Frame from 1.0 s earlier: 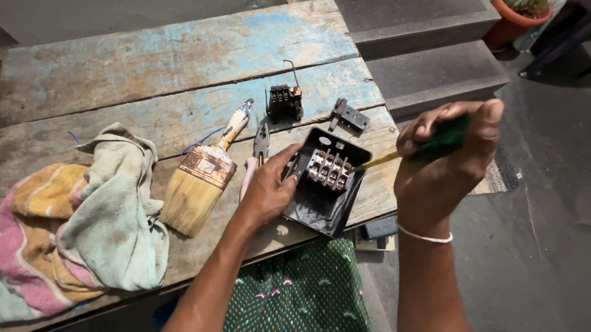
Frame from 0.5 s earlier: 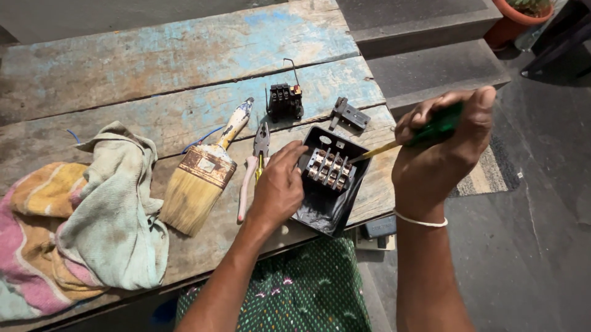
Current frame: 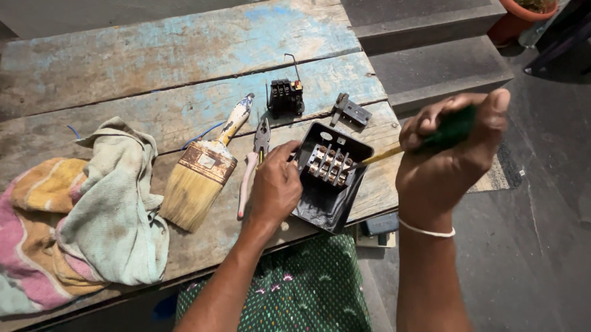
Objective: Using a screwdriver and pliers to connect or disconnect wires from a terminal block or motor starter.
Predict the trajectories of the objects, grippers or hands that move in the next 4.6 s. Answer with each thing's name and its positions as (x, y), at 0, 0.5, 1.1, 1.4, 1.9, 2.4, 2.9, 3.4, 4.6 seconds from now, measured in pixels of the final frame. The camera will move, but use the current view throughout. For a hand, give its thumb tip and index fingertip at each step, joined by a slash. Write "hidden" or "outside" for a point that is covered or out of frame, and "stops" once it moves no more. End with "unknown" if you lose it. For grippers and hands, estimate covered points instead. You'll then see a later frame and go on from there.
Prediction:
green-handled screwdriver with yellow shaft: (420, 140) (425, 157) (377, 170) (378, 177) (371, 181) (368, 187) (372, 182) (373, 179) (374, 185)
right hand: (499, 110)/(447, 133) (501, 132)/(446, 150) (424, 145)/(388, 157) (417, 165)/(388, 173) (399, 164)/(375, 178) (392, 174)/(369, 185) (398, 165)/(373, 179) (405, 156)/(380, 171) (406, 161)/(368, 184)

